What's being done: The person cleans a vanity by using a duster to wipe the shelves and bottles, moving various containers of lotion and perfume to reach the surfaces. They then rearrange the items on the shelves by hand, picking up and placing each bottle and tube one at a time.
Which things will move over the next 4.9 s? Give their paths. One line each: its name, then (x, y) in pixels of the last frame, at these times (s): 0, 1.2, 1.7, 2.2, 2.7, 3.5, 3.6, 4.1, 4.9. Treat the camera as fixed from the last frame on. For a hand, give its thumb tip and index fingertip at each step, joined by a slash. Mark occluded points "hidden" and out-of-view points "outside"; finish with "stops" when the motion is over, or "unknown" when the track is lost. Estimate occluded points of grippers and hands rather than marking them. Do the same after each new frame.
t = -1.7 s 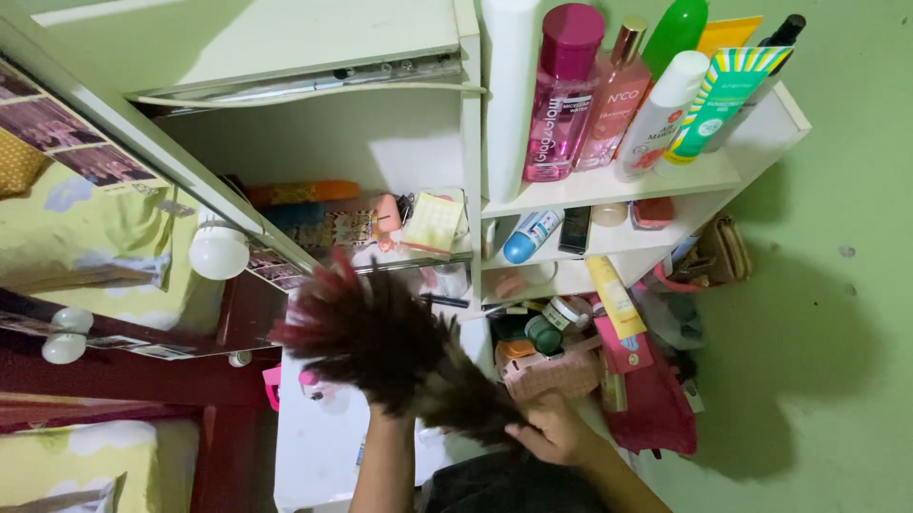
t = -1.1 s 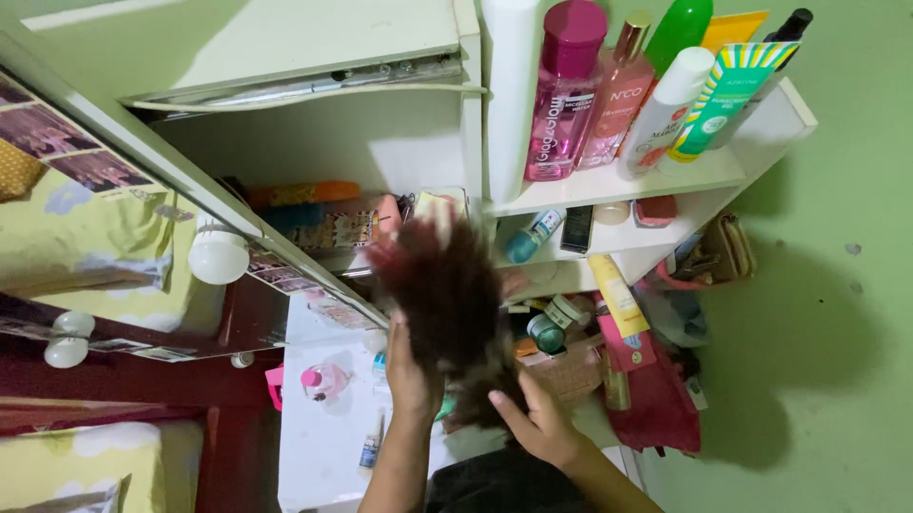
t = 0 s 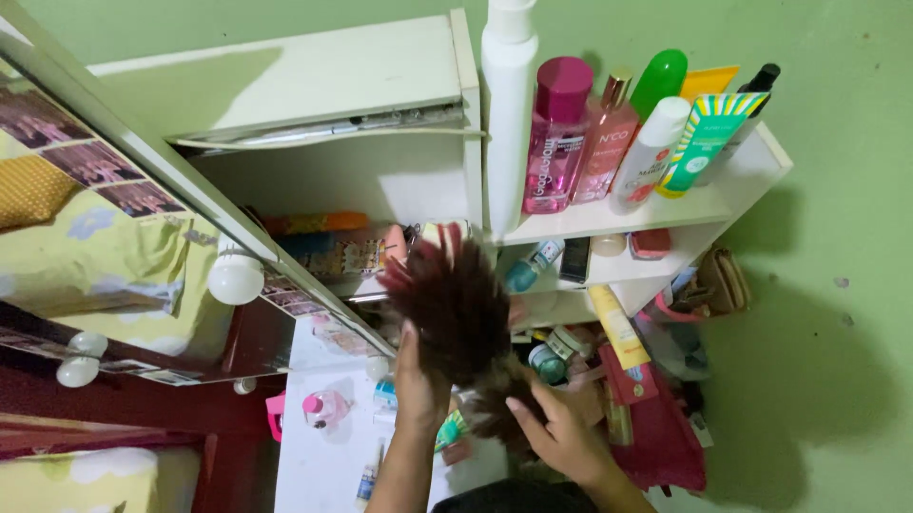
dark feather duster with red tips: (459, 325) (473, 313) (466, 319) (484, 313) (468, 339) (477, 331) (499, 314) (464, 347) (485, 308)
left hand: (410, 332)/(428, 306) (406, 308)/(425, 281) (419, 309)/(432, 282) (426, 309)/(446, 288) (439, 311)/(458, 290) (445, 316)/(465, 292) (447, 314)/(465, 289) (454, 319)/(467, 299) (440, 313)/(458, 292)
right hand: (512, 408)/(512, 375) (522, 387)/(525, 348) (524, 392)/(526, 353) (532, 384)/(535, 359) (530, 402)/(529, 374) (528, 398)/(528, 370) (531, 393)/(529, 371) (523, 405)/(525, 375) (521, 388)/(522, 364)

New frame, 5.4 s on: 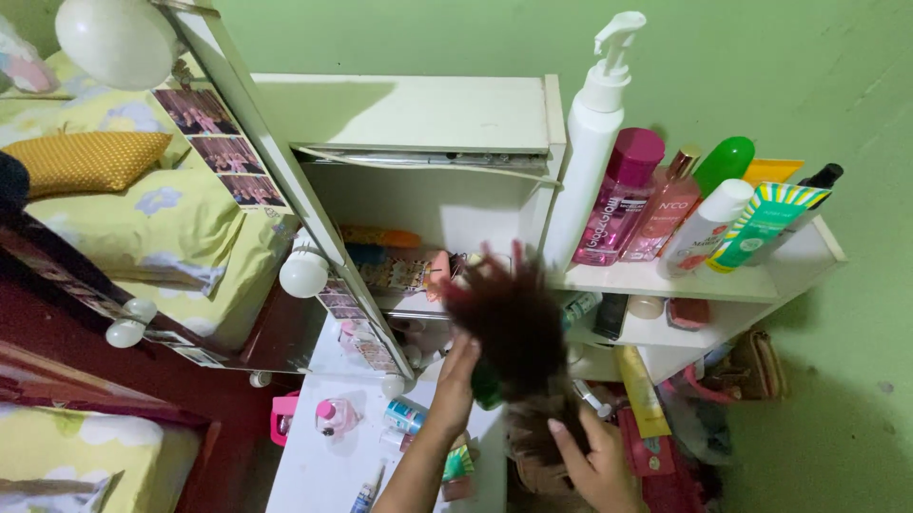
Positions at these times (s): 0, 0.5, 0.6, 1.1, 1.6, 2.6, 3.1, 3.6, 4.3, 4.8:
dark feather duster with red tips: (519, 349) (535, 343) (554, 334) (509, 360) (483, 378) (505, 366) (507, 369) (479, 384) (521, 361) (480, 387)
green spray bottle with clear cap: (486, 382) (489, 363) (490, 362) (469, 391) (472, 395) (475, 401) (482, 408) (483, 401) (485, 390) (482, 380)
left hand: (471, 343)/(486, 324) (483, 357)/(477, 359) (480, 360)/(486, 350) (465, 372)/(480, 370) (461, 385)/(466, 362) (463, 388)/(466, 368) (458, 367)/(474, 347) (458, 367)/(475, 346) (462, 360)/(479, 335) (463, 352)/(482, 329)
right hand: (555, 427)/(560, 403) (583, 426)/(590, 391) (587, 424)/(592, 390) (573, 442)/(576, 399) (559, 453)/(558, 409) (560, 450)/(562, 411) (558, 445)/(560, 409) (546, 454)/(546, 414) (555, 441)/(558, 418) (545, 456)/(547, 425)

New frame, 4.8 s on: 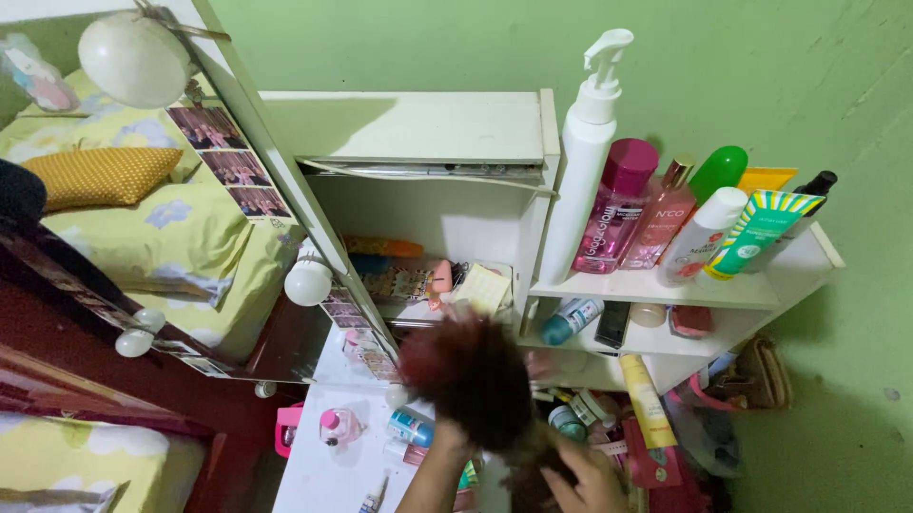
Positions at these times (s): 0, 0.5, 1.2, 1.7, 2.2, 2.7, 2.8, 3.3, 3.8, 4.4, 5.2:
dark feather duster with red tips: (482, 395) (531, 357) (524, 371) (510, 372) (486, 383) (496, 381) (496, 374) (485, 378) (494, 378) (481, 378) (454, 397)
green spray bottle with clear cap: (484, 386) (480, 375) (472, 378) (484, 402) (464, 407) (467, 402) (467, 402) (472, 416) (454, 387) (439, 388) hidden
left hand: (465, 359)/(483, 336) (465, 361)/(474, 332) (441, 360)/(469, 337) (485, 385)/(494, 342) (471, 397)/(463, 336) (480, 403)/(477, 345) (481, 400)/(478, 344) (472, 395)/(476, 337) (472, 387)/(464, 332) (465, 387)/(439, 341) (445, 379)/(459, 353)
right hand: (549, 463)/(550, 432) (559, 442)/(560, 417) (562, 453)/(559, 426) (547, 450)/(544, 425) (533, 463)/(528, 430) (540, 461)/(536, 432) (540, 456)/(536, 427) (539, 460)/(537, 429) (540, 466)/(539, 430) (522, 457)/(525, 417) (528, 467)/(525, 427)

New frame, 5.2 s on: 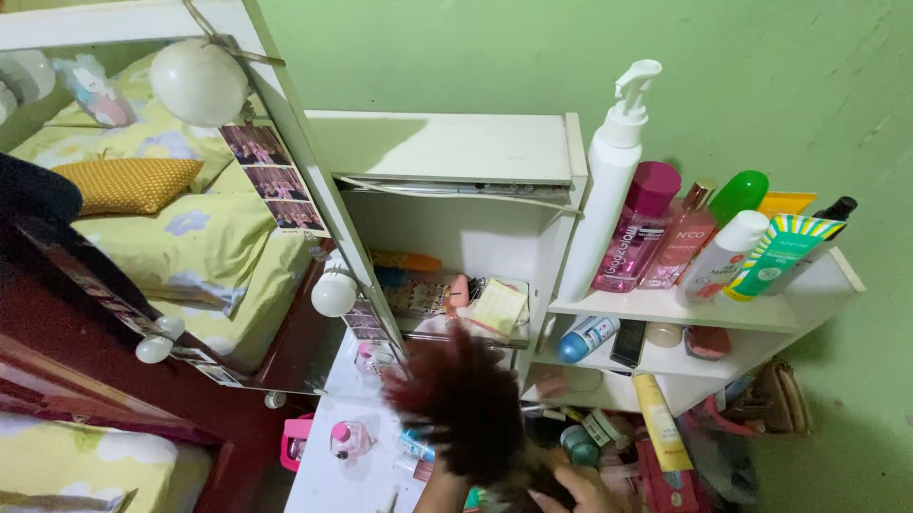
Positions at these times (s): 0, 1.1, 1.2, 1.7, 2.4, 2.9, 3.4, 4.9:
dark feather duster with red tips: (468, 413) (471, 409) (483, 396) (502, 371) (510, 361) (536, 436) (472, 421) (472, 421)
green spray bottle with clear cap: hidden hidden hidden (492, 444) (471, 395) (486, 404) (530, 413) (760, 291)
left hand: (458, 394)/(472, 369) (457, 404)/(467, 379) (460, 400)/(469, 375) (458, 394)/(469, 373) (442, 370)/(464, 348) (483, 378)/(483, 350) (542, 413)/(534, 378) (772, 379)/(772, 318)
right hand: (541, 489)/(538, 446) (540, 476)/(532, 436) (545, 469)/(540, 430) (541, 455)/(539, 419) (540, 447)/(551, 414) (504, 486)/(506, 436) (531, 463)/(550, 403) (754, 316)/(796, 305)

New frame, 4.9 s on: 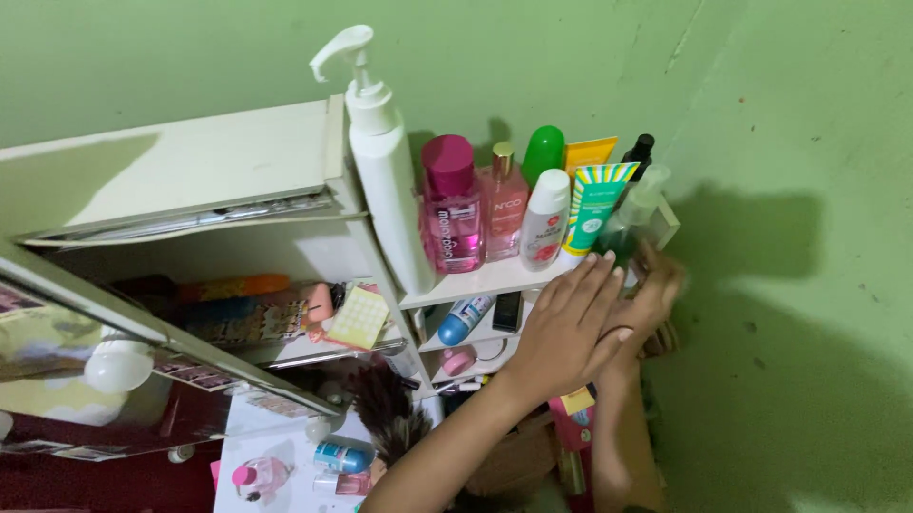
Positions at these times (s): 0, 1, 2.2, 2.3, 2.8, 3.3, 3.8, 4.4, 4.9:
dark feather duster with red tips: (388, 413) (388, 413) (388, 413) (388, 413) (388, 413) (388, 413) (388, 413) (406, 417) (393, 408)
pale bottle with yellow cap: hidden hidden hidden hidden hidden hidden (495, 464) (335, 481) (311, 476)
left hand: (624, 333)/(615, 271) (494, 384)/(487, 342) (325, 465)/(306, 435) (336, 473)/(320, 442) outside/(359, 492) outside/(378, 497) outside/(418, 471) outside/(341, 472) (317, 489)/(329, 458)
right hand: (612, 262)/(645, 243) (542, 354)/(547, 345) (544, 427)/(543, 412) (540, 451)/(538, 434) outside/(490, 489) (521, 508)/(509, 489) (494, 472)/(497, 460) (443, 504)/(441, 464) (443, 497)/(439, 489)

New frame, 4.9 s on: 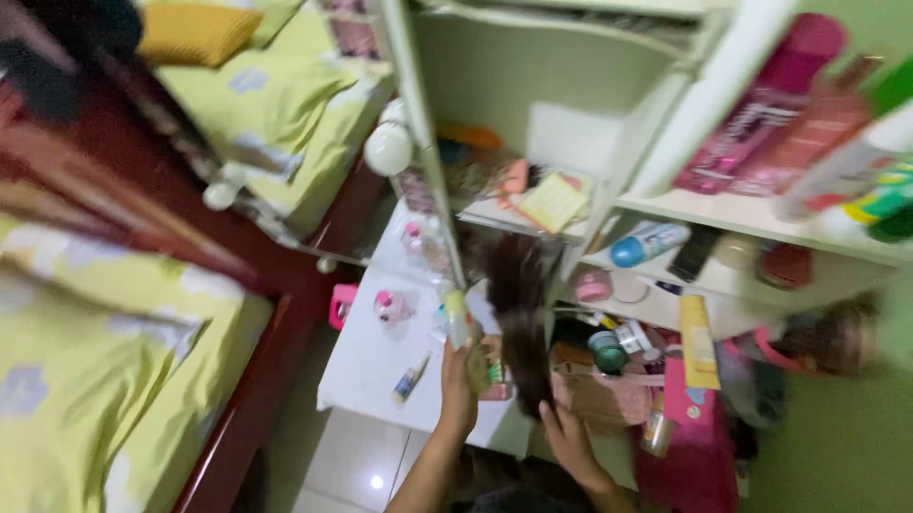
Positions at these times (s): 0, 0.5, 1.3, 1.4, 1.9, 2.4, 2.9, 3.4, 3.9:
dark feather duster with red tips: (522, 313) (551, 342) (565, 288) (547, 286) (455, 320) (512, 336) (618, 365) (615, 363) hidden
pale bottle with yellow cap: (462, 331) (487, 332) (528, 336) (510, 331) (440, 353) hidden hidden hidden (566, 355)
left hand: (468, 342)/(478, 324) (520, 338)/(543, 332) (537, 352)/(536, 346) (522, 348)/(519, 346) (422, 338)/(462, 314) (470, 314)/(494, 290) (607, 337)/(623, 320) (593, 379)/(595, 363) (557, 333)/(568, 312)
right hand: (541, 406)/(536, 399) (561, 455)/(562, 448) (564, 403)/(556, 390) (553, 402)/(544, 392) (518, 425)/(526, 422) (565, 457)/(568, 427) (620, 494)/(624, 488) (611, 479)/(628, 456) unknown

